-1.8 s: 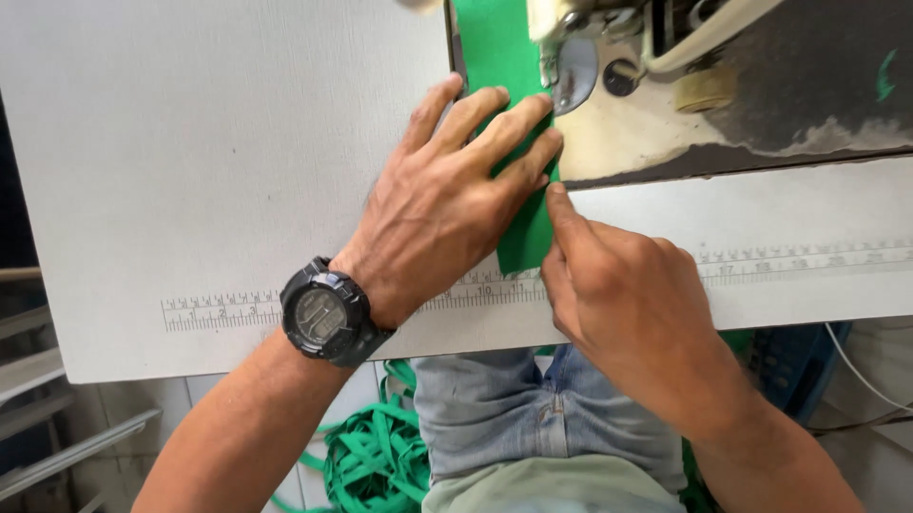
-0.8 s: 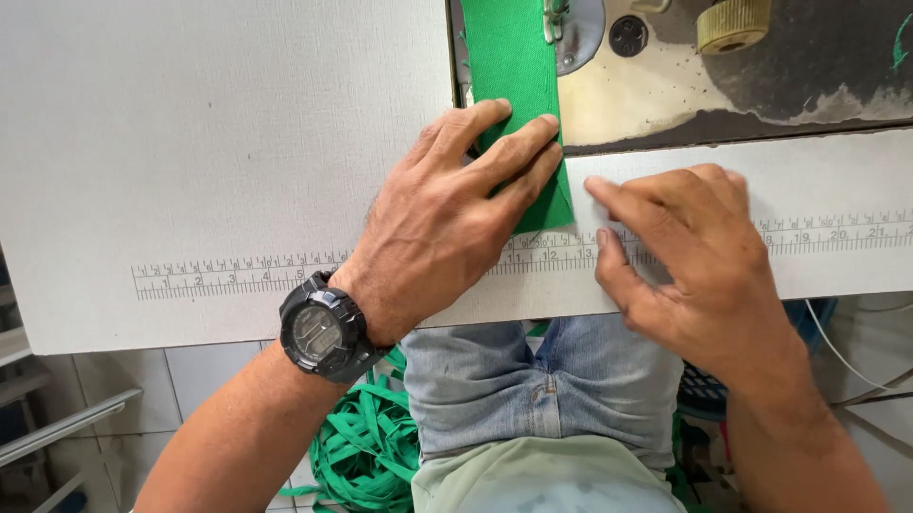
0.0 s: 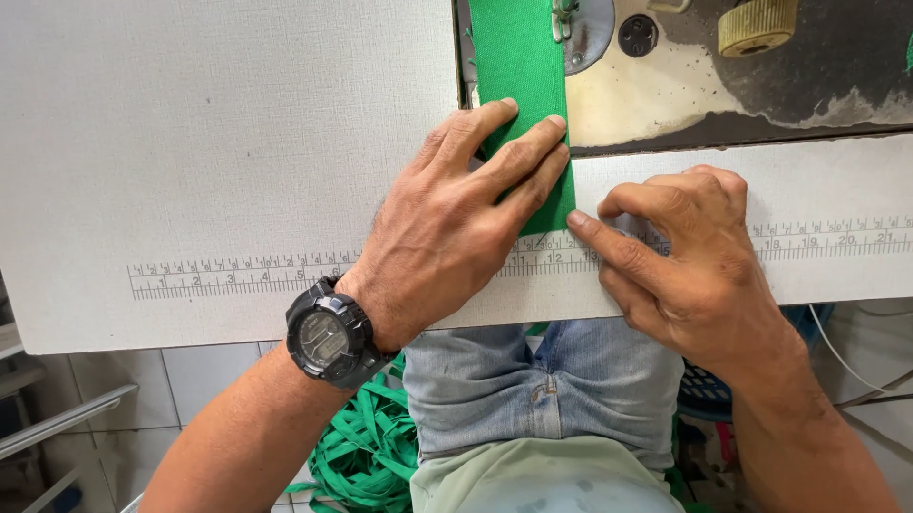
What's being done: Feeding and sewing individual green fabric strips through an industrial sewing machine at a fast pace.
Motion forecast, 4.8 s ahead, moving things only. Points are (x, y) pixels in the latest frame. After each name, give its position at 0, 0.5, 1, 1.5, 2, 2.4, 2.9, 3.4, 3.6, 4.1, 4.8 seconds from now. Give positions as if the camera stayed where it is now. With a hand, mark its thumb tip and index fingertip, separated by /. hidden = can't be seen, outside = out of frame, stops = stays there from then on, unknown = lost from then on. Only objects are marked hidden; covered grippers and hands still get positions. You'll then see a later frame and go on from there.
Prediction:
green fabric strip: (522, 74) (524, 78) (524, 65) (526, 50) (518, 17) outside outside (469, 4) (445, 8) (368, 247) (580, 439)
left hand: (538, 187)/(563, 150) (519, 205)/(551, 173) (524, 212)/(571, 185) (527, 200)/(569, 177) (521, 143)/(565, 116) (522, 76)/(552, 48) outside unknown
right hand: (606, 244)/(574, 221) (603, 244)/(576, 225) (591, 247)/(574, 223) (589, 238)/(574, 211) (590, 183)/(569, 149) (594, 140)/(570, 87) (615, 216)/(611, 155) (706, 265)/(722, 208) (725, 259)/(742, 196) (683, 279)/(692, 228) (543, 316)/(596, 237)

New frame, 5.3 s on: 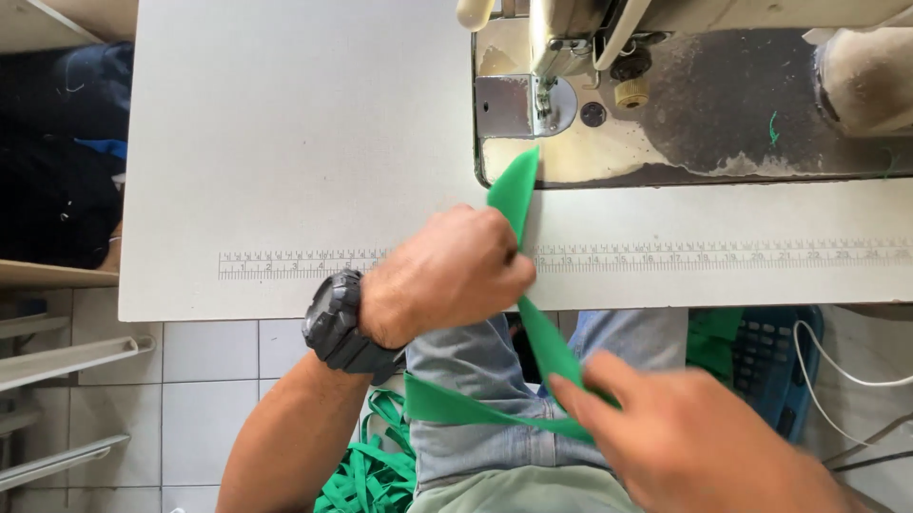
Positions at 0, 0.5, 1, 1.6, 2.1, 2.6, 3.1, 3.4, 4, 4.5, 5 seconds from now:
green fabric strip: (556, 363) (541, 346) (584, 327) (581, 320) (574, 314) (569, 317) (559, 316) (560, 316) (551, 320) stops
left hand: (512, 264)/(470, 281) (520, 190)/(506, 150) (537, 196)/(536, 187) (545, 192)/(560, 155) (546, 194)/(557, 156) (539, 197)/(558, 159) (536, 194)/(552, 156) (535, 196)/(563, 156) (534, 198)/(559, 156) (545, 191)/(551, 151) (547, 194)/(552, 148)
right hand: (597, 428)/(553, 398) (583, 291)/(582, 266) (559, 208)/(573, 185) (565, 205)/(568, 196) (572, 204)/(564, 190) (563, 209)/(563, 186) (556, 233)/(569, 199) (562, 226)/(566, 190) (560, 232)/(557, 198) (554, 241)/(553, 201) (562, 242)/(559, 211)

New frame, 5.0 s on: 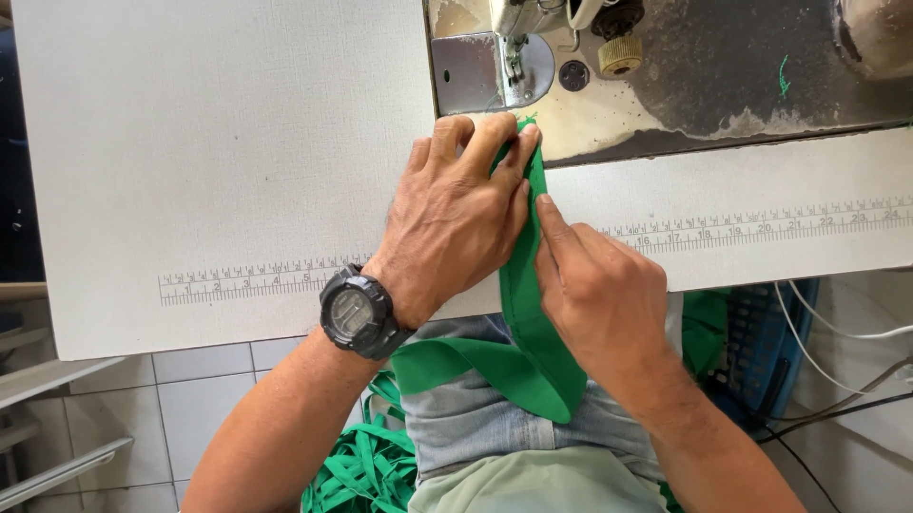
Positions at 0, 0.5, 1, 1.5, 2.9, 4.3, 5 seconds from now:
green fabric strip: (534, 321) (532, 315) (530, 313) (526, 292) (528, 291) (520, 285) (519, 291)
left hand: (525, 182)/(527, 127) (530, 192)/(528, 129) (525, 183)/(527, 120) (517, 160)/(512, 100) (516, 166)/(520, 106) (507, 136)/(507, 75) (509, 136)/(505, 79)
right hand: (546, 233)/(540, 198) (551, 235)/(540, 198) (550, 235)/(537, 192) (542, 212)/(524, 171) (543, 218)/(526, 173) (531, 185)/(524, 150) (529, 182)/(524, 146)

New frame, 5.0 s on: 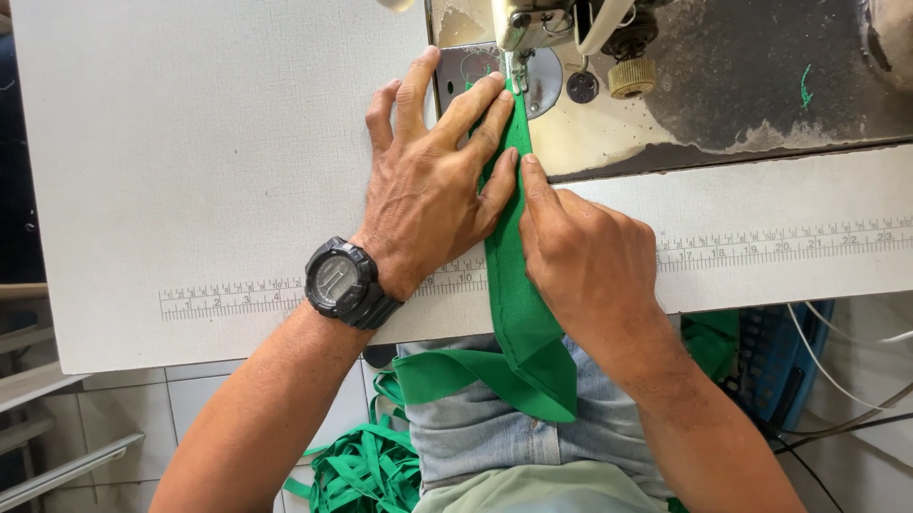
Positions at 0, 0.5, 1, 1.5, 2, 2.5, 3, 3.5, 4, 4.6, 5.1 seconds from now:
green fabric strip: (524, 311) (522, 312) (521, 310) (527, 334) (531, 335) (526, 331) (525, 331) (521, 282) (514, 256) (519, 327) (523, 323)
left hand: (513, 152)/(509, 94) (512, 153)/(509, 92) (504, 136)/(505, 74) (525, 283)/(517, 259) (521, 289)/(549, 216) (522, 293)/(541, 218) (524, 290)/(538, 219) (522, 285)/(540, 214) (509, 220)/(535, 143) (518, 292)/(543, 249) (516, 290)/(537, 252)
right hand: (535, 198)/(529, 160) (535, 202)/(529, 162) (527, 187)/(527, 137) (549, 397)/(566, 334) (553, 396)/(556, 349) (554, 399)/(552, 350) (556, 398)/(552, 349) (557, 407)/(552, 349) (544, 343)/(541, 279) (537, 444)/(556, 375) (536, 439)/(546, 377)

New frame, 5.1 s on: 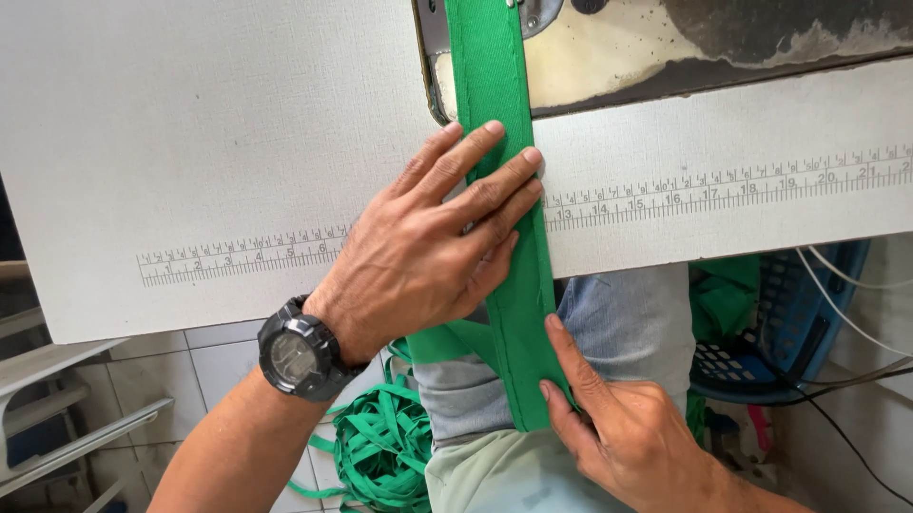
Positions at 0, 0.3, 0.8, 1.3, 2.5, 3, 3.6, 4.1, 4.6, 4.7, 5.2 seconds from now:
green fabric strip: (528, 271) (524, 261) (523, 218) (536, 274) (528, 240) (510, 265) (533, 273) (526, 267) (529, 279) (531, 285) (534, 271)
left hand: (519, 232)/(542, 188) (519, 237)/(542, 185) (512, 170)/(538, 112) (526, 243)/(547, 185) (525, 194)/(539, 133) (519, 197)/(540, 135) (525, 217)/(545, 153) (526, 220)/(538, 159) (559, 228)/(540, 166) (560, 230)/(542, 165) (552, 222)/(542, 160)
right hand: (544, 393)/(554, 328) (548, 400)/(552, 329) (545, 348)/(549, 274) (558, 419)/(576, 321) (562, 381)/(556, 295) (524, 416)/(545, 363) (569, 444)/(589, 345) (562, 433)/(570, 354) (554, 392)/(574, 325) (543, 349)/(585, 299) (581, 318)/(581, 286)

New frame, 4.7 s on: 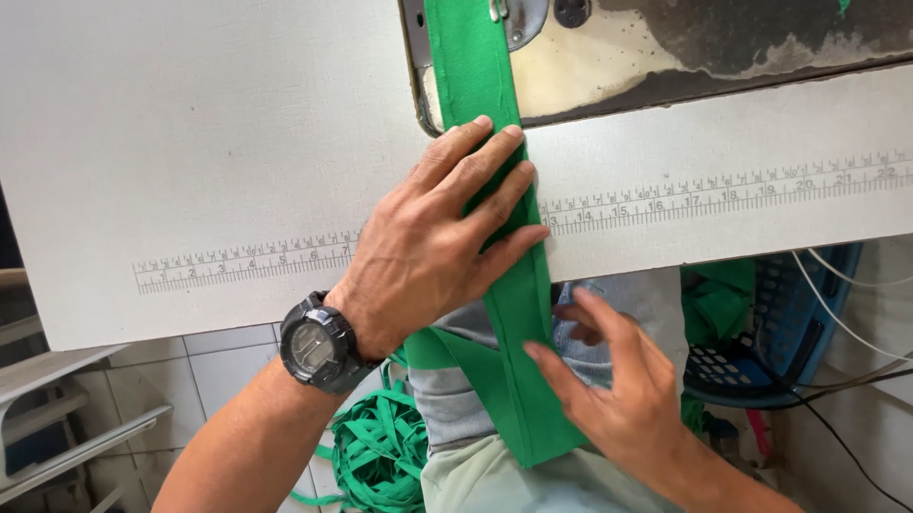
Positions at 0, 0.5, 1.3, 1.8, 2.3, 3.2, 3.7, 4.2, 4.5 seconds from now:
green fabric strip: (519, 285) (523, 272) (512, 226) (500, 172) (490, 173) (512, 250) stops
left hand: (547, 231)/(529, 168) (539, 224)/(529, 164) (549, 237)/(521, 162) (538, 187)/(513, 102) (533, 107)/(486, 13) (497, 208)/(527, 174) (506, 209)/(527, 174) (536, 205)/(522, 175) (536, 198)/(518, 160)
right hand: (534, 349)/(574, 299) (570, 318)/(570, 286) (543, 335)/(542, 287) (535, 290)/(531, 238) (519, 230)/(522, 164) (550, 369)/(557, 328) (552, 364)/(551, 325) (552, 368)/(551, 325) (558, 369)/(554, 323)

